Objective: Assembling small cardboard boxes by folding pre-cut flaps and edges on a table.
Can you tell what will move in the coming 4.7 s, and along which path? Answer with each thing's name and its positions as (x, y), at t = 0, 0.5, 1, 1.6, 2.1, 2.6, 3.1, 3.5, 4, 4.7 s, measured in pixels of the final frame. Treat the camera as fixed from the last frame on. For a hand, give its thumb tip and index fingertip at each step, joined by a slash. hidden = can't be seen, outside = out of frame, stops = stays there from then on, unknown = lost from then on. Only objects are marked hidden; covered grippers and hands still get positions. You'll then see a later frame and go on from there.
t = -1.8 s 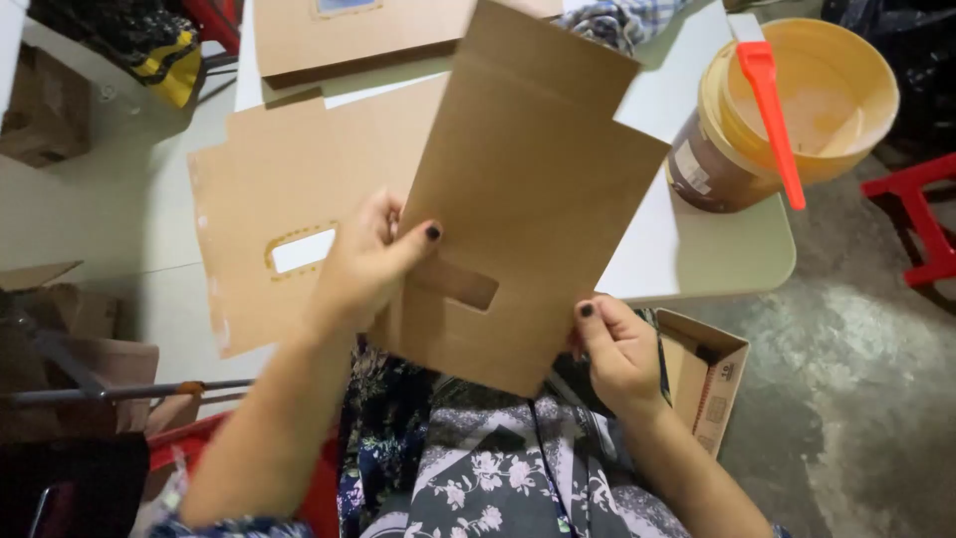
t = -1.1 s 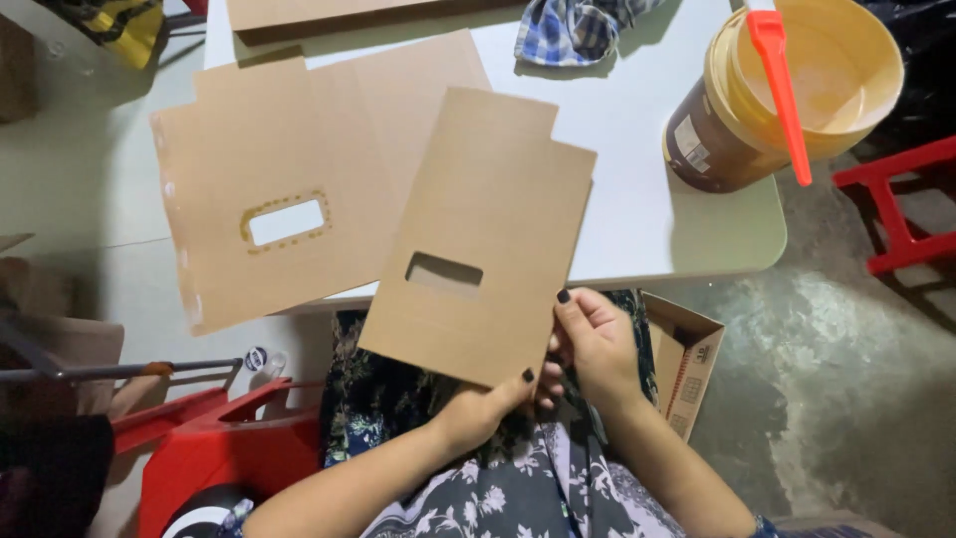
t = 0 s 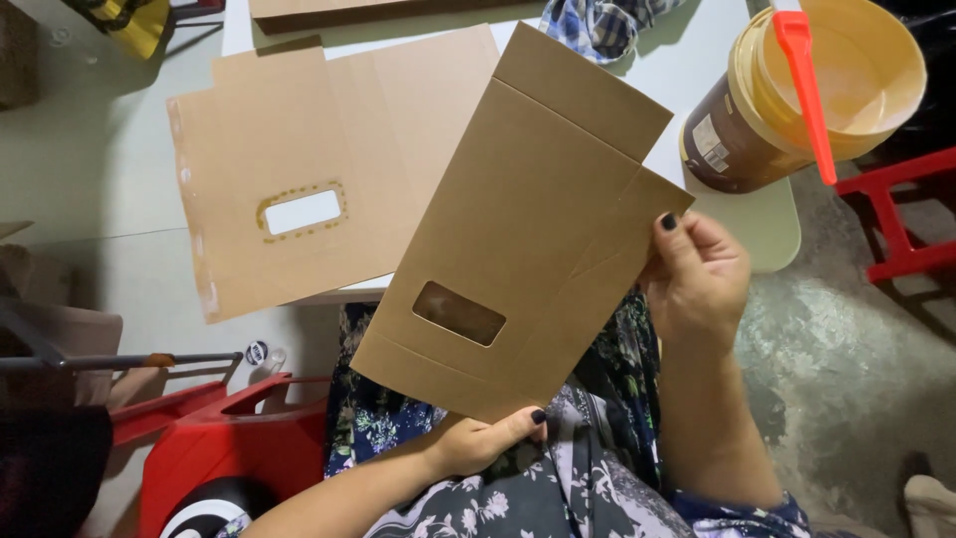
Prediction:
folded brown cardboard box sleeve with window: (515, 236) (507, 228) (507, 211) (501, 201) (484, 189) (493, 217) (501, 208) (536, 211) (547, 236) (546, 279)
left hand: (535, 414)/(540, 444) (535, 405)/(539, 431) (514, 379)/(523, 348) (521, 373)/(522, 331) (549, 340)/(546, 327) (513, 403)/(514, 433) (525, 380)/(531, 395) (503, 344)/(503, 344) (488, 298)/(488, 312) (442, 234)/(455, 257)
right hand: (663, 221)/(663, 253) (611, 277)/(597, 284) (586, 296)/(579, 314) (559, 312)/(551, 319) (543, 340)/(544, 342) (613, 231)/(616, 255) (615, 235)/(609, 263) (614, 291)/(600, 304) (643, 280)/(614, 291) (635, 302)/(613, 326)

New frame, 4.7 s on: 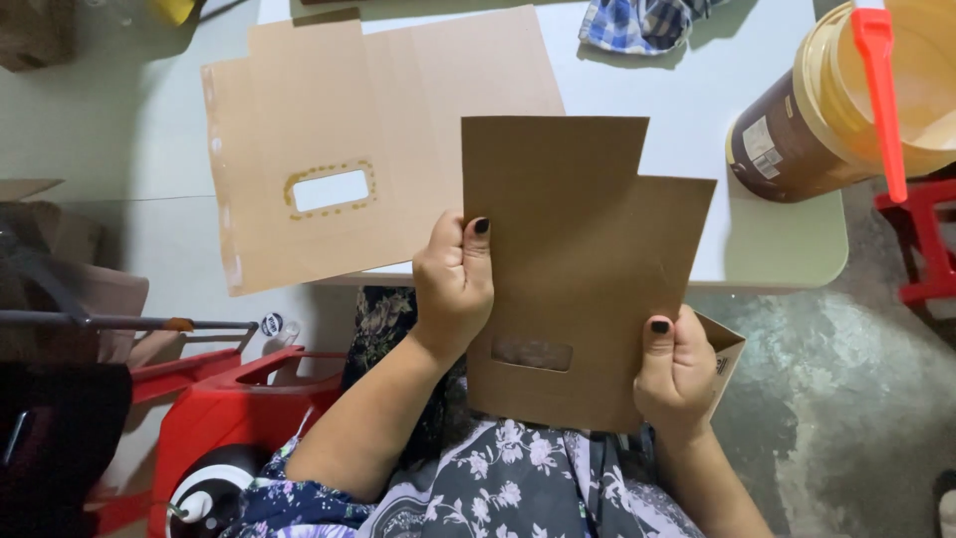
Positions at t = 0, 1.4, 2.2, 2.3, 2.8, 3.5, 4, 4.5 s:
folded brown cardboard box sleeve with window: (575, 276) (603, 240) (537, 200) (544, 206) (672, 342) (717, 399) (693, 383) hidden
brown cardboard box blank with glue-edged window: (388, 149) (388, 149) (388, 149) (388, 149) (388, 149) (388, 149) (440, 168) (474, 186)
left hand: (473, 222)/(483, 247) (536, 316)/(508, 264) (663, 211)/(648, 223) (666, 236)/(658, 232) (651, 239)/(680, 191) (599, 301)/(601, 201) (653, 307)/(669, 277) (588, 352)/(637, 245)
right hand: (667, 308)/(640, 330) (693, 283)/(713, 338) (647, 329)/(636, 328) (644, 328)/(633, 316) (784, 374)/(758, 345) (753, 448)/(764, 440) (702, 398)/(696, 392) (693, 303)/(686, 289)

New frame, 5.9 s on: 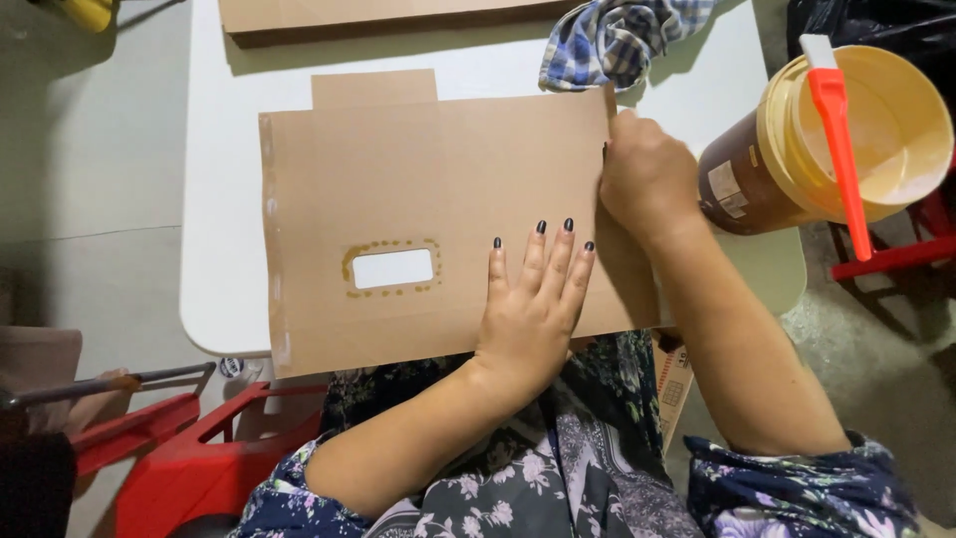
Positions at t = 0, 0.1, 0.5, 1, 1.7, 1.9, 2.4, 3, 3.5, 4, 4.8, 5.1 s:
brown cardboard box blank with glue-edged window: (445, 232) (445, 230) (443, 231) (440, 226) (445, 201) (440, 194) (428, 199) (421, 213) (424, 215) (433, 208) stops
left hand: (572, 335)/(587, 251) (572, 333)/(588, 252) (575, 335)/(587, 252) (581, 343)/(587, 251) (595, 288)/(609, 258) (608, 214)/(655, 165) (625, 203)/(611, 189) (632, 175)/(617, 133) (621, 129)/(621, 93) (633, 176)/(628, 145) (639, 155)/(610, 101) (637, 145)/(624, 98)
right hand: (618, 147)/(625, 147) (618, 154)/(615, 153) (623, 199)/(634, 201) (629, 270)/(638, 269) (628, 282)/(656, 264) (638, 275)/(654, 260) (617, 287)/(641, 255) (623, 306)/(619, 269) (623, 309)/(621, 269) (620, 314)/(620, 272) stops

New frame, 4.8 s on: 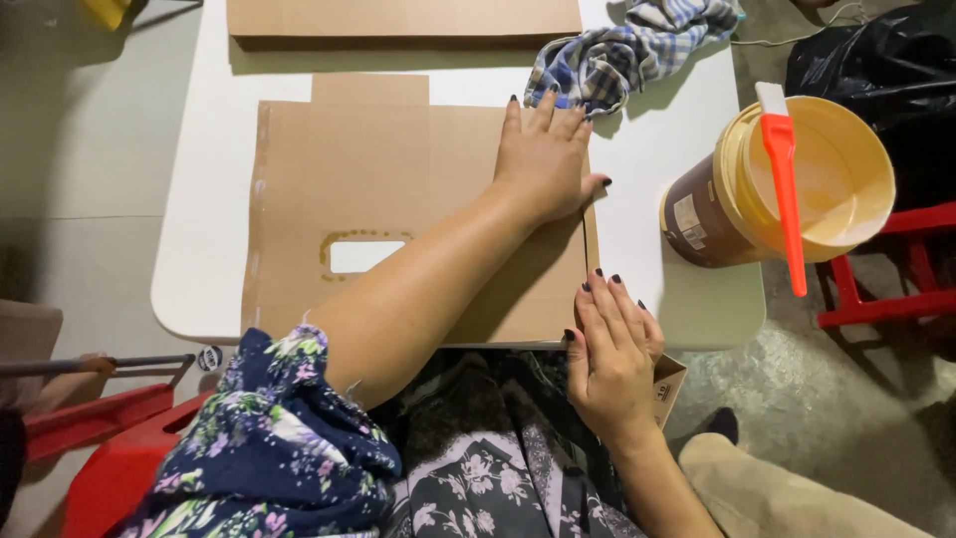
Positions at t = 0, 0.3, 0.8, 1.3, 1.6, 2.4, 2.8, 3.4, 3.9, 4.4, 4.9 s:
brown cardboard box blank with glue-edged window: (423, 217) (423, 218) (420, 227) (418, 226) (410, 229) (426, 208) (393, 215) (400, 216) (401, 213) stops
left hand: (606, 178)/(585, 126) (605, 168)/(597, 123) (585, 273)/(593, 235) (555, 340)/(564, 295) (418, 311)/(394, 249) (493, 362)/(489, 267) (485, 360)/(479, 285) (455, 342)/(437, 321) (481, 329)/(467, 299) (496, 317)/(473, 272) (445, 298)/(423, 272)
right hand: (569, 332)/(577, 289) (574, 331)/(576, 289) (571, 341)/(597, 297) (566, 345)/(584, 333) (611, 293)/(614, 278) (472, 203)/(493, 130) (407, 221)/(448, 154) (437, 188)/(468, 146) (482, 286)/(468, 224) (481, 336)/(483, 274) (461, 367)/(470, 292)

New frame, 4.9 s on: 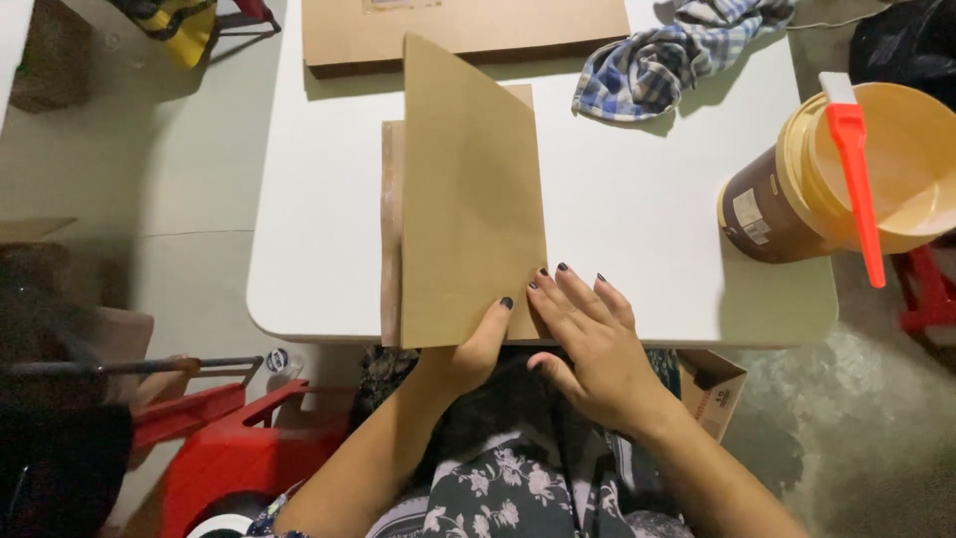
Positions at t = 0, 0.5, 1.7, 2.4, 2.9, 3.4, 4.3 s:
brown cardboard box blank with glue-edged window: (469, 209) (461, 220) (516, 355) (515, 317) (520, 299) (515, 312) (501, 335)
left hand: (511, 296)/(490, 272) (512, 281)/(495, 269) (391, 391)/(355, 329) (397, 365)/(377, 307) (371, 327)/(363, 262) (346, 316)/(353, 271) (329, 335)/(323, 308)
right hand: (525, 364)/(531, 291) (506, 305)/(534, 243) (674, 286)/(676, 274) (702, 308)/(708, 306) (716, 322)/(725, 309) (702, 313)/(732, 315) (702, 310)/(722, 277)

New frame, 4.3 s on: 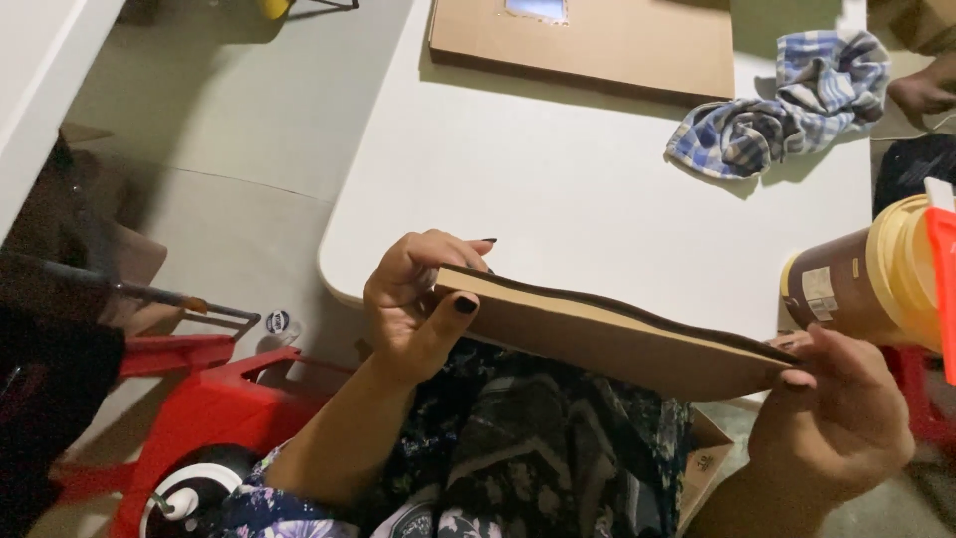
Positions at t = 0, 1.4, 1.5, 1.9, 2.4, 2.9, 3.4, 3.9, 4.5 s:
brown cardboard box blank with glue-edged window: (609, 336) (624, 298) (627, 293) (631, 301) (636, 290) (639, 282) (642, 275) stops
left hand: (467, 295)/(460, 270) (527, 282)/(504, 271) (547, 277)/(532, 274) (588, 257)/(581, 292) (572, 235)/(599, 261) (683, 252)/(671, 280) (669, 245)/(658, 286) (702, 250)/(689, 286) (686, 249)/(687, 285)
right hand: (798, 357)/(815, 331) (725, 326)/(747, 322) (729, 328)/(743, 324) (743, 310)/(745, 328) (738, 298)/(744, 296) (752, 295)/(747, 292) (757, 294)/(746, 291) (757, 316)/(834, 265) (807, 312)/(801, 298)

